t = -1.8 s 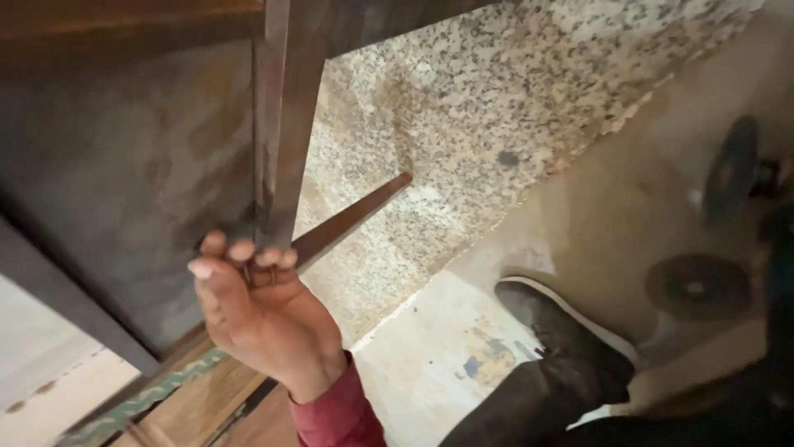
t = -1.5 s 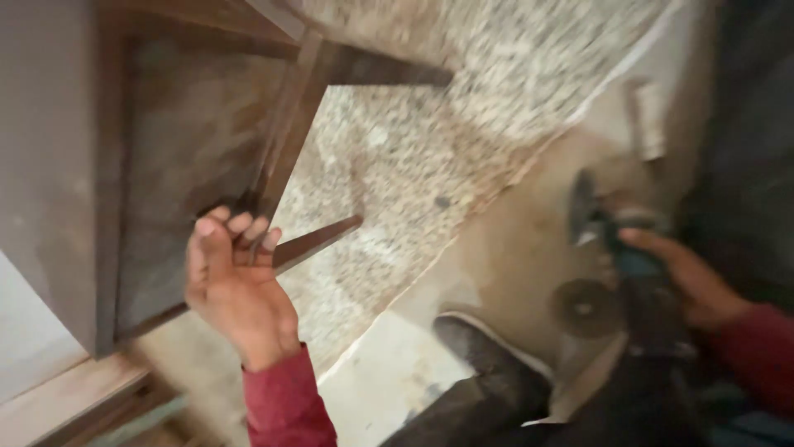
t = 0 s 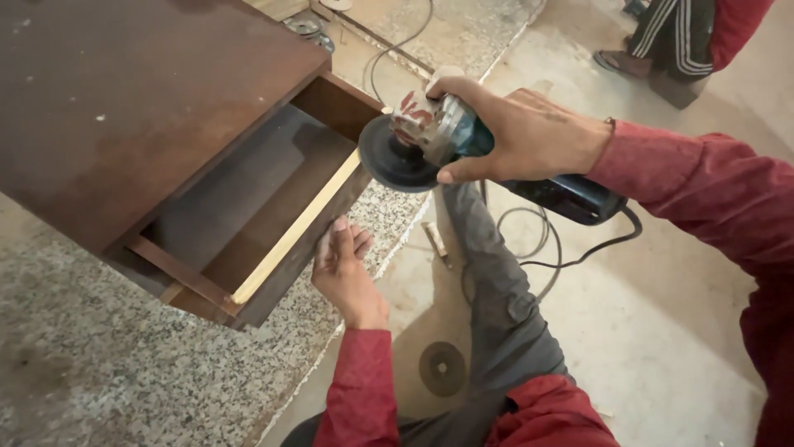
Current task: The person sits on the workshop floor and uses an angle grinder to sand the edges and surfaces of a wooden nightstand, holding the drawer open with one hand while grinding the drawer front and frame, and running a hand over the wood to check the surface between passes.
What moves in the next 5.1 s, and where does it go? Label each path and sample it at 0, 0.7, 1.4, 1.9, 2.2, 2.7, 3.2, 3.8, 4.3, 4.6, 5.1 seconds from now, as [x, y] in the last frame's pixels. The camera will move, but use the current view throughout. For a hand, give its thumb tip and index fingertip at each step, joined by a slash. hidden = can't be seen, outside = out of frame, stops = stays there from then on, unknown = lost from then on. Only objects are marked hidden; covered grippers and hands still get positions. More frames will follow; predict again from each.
teal and black angle grinder: [484, 151] [418, 220] [509, 144] [515, 312] [505, 324] [501, 321] [496, 319] [485, 310] [488, 305] [490, 310] [489, 334]
wooden drawer with pale sanded edge: [298, 236] [296, 231] [305, 221] [263, 200] [249, 182] [232, 198] [246, 198] [273, 211] [293, 184] [293, 184] [267, 219]
dark brown wooden nightstand: [143, 112] [143, 112] [143, 112] [143, 112] [143, 112] [143, 112] [209, 149] [243, 170] [264, 157] stops
left hand: [340, 222]/[345, 216] [344, 233]/[334, 220] [334, 228]/[345, 224] [276, 214]/[291, 212] [239, 207]/[261, 204] [247, 258]/[259, 255] [257, 243]/[252, 237] [262, 267]/[250, 269] [372, 269]/[355, 266] [364, 275]/[347, 275] [283, 250]/[294, 247]
right hand: [448, 181]/[437, 88] [413, 260]/[366, 162] [487, 167]/[497, 80] [508, 286]/[492, 294] [496, 298]/[483, 306] [490, 296]/[480, 304] [484, 293]/[476, 309] [475, 289]/[466, 305] [475, 283]/[464, 291] [474, 292]/[465, 296] [471, 312]/[467, 318]

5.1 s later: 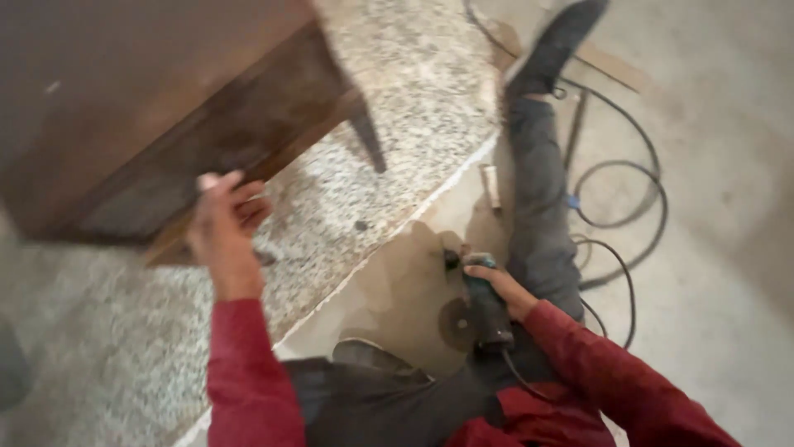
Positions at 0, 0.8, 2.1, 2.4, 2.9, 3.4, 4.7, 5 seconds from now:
teal and black angle grinder: [484, 296] [485, 301] [500, 288] [510, 261] [462, 235] [460, 235] [455, 212] [454, 209]
wooden drawer with pale sanded edge: [205, 143] [202, 151] [205, 189] [218, 260] [246, 232] [236, 256] [230, 259] [225, 258]
left hand: [216, 182]/[241, 177] [212, 170]/[229, 170] [238, 218]/[250, 216] [256, 289]/[266, 291] [281, 265]/[237, 219] [278, 262]/[243, 245] [284, 269]/[247, 257] [280, 266]/[243, 255]
right hand: [468, 269]/[466, 273] [470, 273]/[466, 274] [494, 274]/[484, 247] [513, 252]/[481, 233] [459, 226]/[451, 187] [450, 225]/[442, 189] [451, 228]/[429, 174] [451, 226]/[429, 169]

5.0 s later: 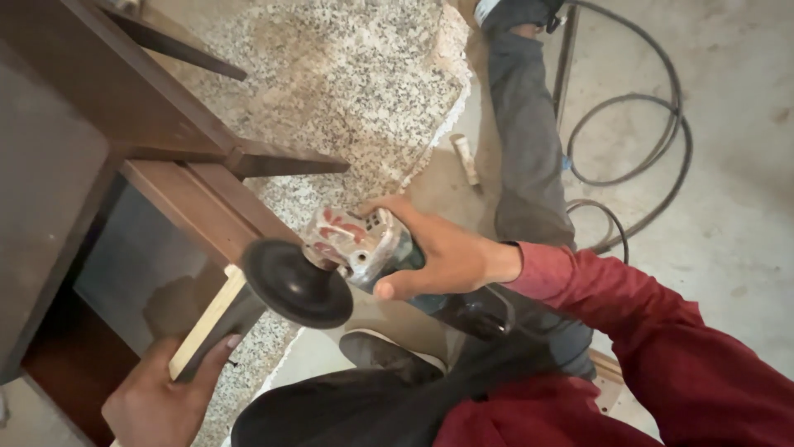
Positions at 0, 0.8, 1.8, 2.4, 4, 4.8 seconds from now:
teal and black angle grinder: [391, 263] [421, 265] [411, 269] [388, 279] [476, 231] [472, 233]
wooden drawer with pale sanded edge: [167, 348] [160, 370] [160, 362] [165, 359] [189, 280] [116, 238]
left hand: [231, 338]/[191, 333] [221, 362]/[196, 345] [219, 351]/[182, 343] [227, 349]/[189, 342] [192, 341]/[214, 353] [105, 277]/[135, 294]
right hand: [383, 295]/[361, 211] [406, 275]/[397, 219] [397, 290]/[377, 212] [385, 310]/[352, 216] [476, 196]/[455, 207] [472, 201]/[457, 214]

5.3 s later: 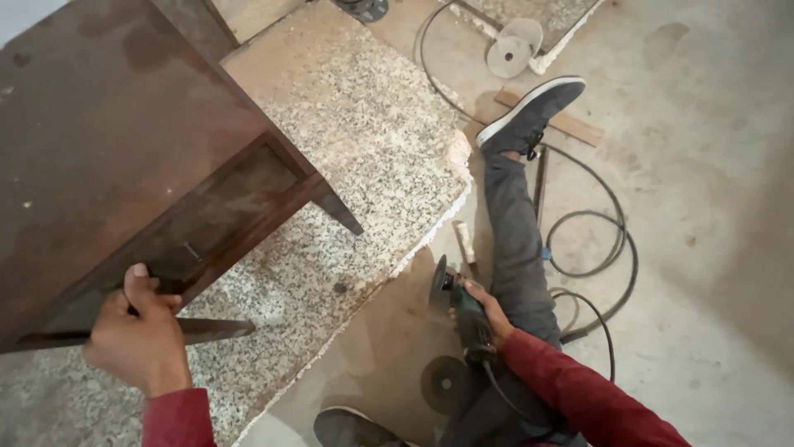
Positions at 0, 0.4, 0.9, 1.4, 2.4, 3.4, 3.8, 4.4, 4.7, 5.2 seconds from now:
teal and black angle grinder: [469, 315] [467, 319] [470, 319] [472, 314] [438, 325] [426, 325] [421, 322] [419, 326] [421, 326] [432, 321]
wooden drawer with pale sanded edge: [174, 248] [167, 241] [175, 238] [177, 255] [194, 350] [193, 364] [193, 367] [191, 367] [188, 370] [186, 377]
left hand: [141, 270]/[158, 289] [181, 264]/[201, 266] [192, 246]/[208, 247] [197, 264]/[205, 261] [231, 377]/[239, 369] [228, 378]/[235, 372] [229, 382]/[235, 374] [225, 387]/[235, 380] [220, 389]/[231, 380] [218, 393]/[229, 386]
right hand: [471, 283]/[453, 300] [470, 285]/[453, 300] [471, 288]/[454, 306] [472, 282]/[456, 298] [429, 326]/[427, 280] [414, 336]/[412, 279] [413, 347]/[413, 276] [415, 360]/[408, 281] [415, 351]/[414, 282] [420, 336]/[419, 288]

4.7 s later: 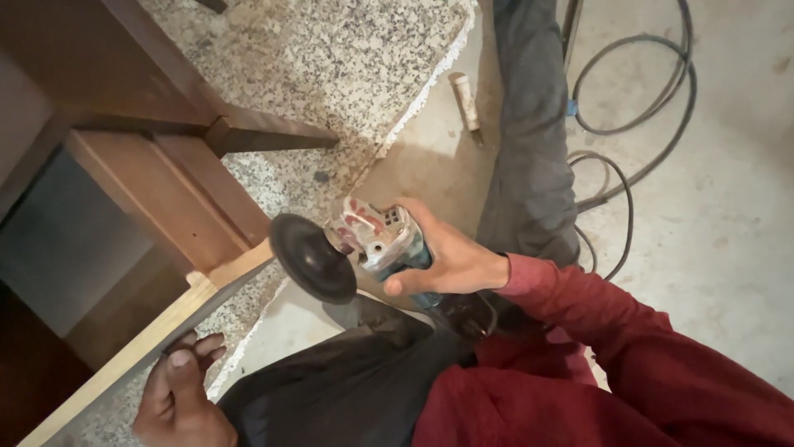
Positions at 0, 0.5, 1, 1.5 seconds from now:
teal and black angle grinder: [397, 258] [411, 247] [403, 257] [391, 263]
right hand: [391, 291]/[386, 203] [397, 269]/[395, 206] [390, 283]/[389, 207] [387, 304]/[381, 211]

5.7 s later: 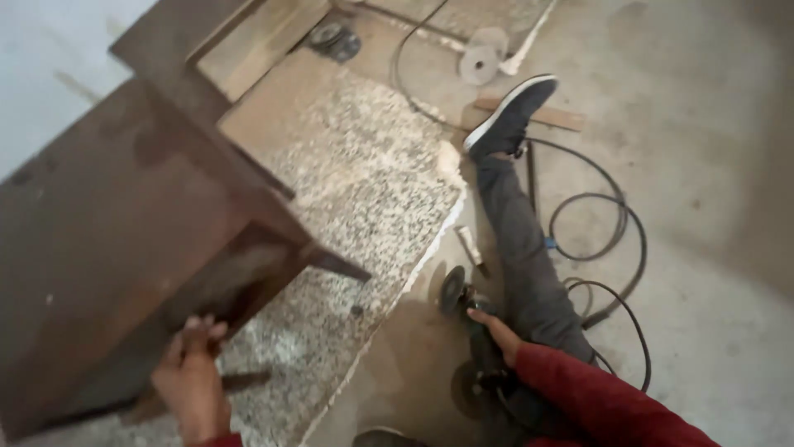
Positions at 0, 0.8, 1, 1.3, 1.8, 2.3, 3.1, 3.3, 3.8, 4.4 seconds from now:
teal and black angle grinder: [481, 333] [486, 339] [484, 336] [484, 341] [484, 339] [486, 341] [485, 343] [486, 344] [486, 343] [487, 359]
wooden drawer with pale sanded edge: [174, 329] [196, 312] [192, 310] [196, 306] [205, 297] [207, 299] [204, 304] [205, 303] [210, 300] [187, 350]
left hand: [195, 322]/[208, 326] [201, 312]/[215, 319] [194, 320]/[212, 320] [189, 325]/[207, 322] [194, 336]/[209, 325] [186, 343]/[202, 332] [188, 339]/[207, 334] [189, 336]/[209, 333] [189, 335]/[210, 331] [207, 365]/[225, 361]
right hand: [472, 312]/[462, 328] [475, 320]/[476, 343] [475, 319]/[476, 339] [474, 321]/[475, 340] [475, 320]/[474, 338] [474, 320]/[474, 342] [474, 322]/[473, 340] [475, 323]/[475, 342] [475, 323]/[475, 342] [484, 378]/[480, 342]

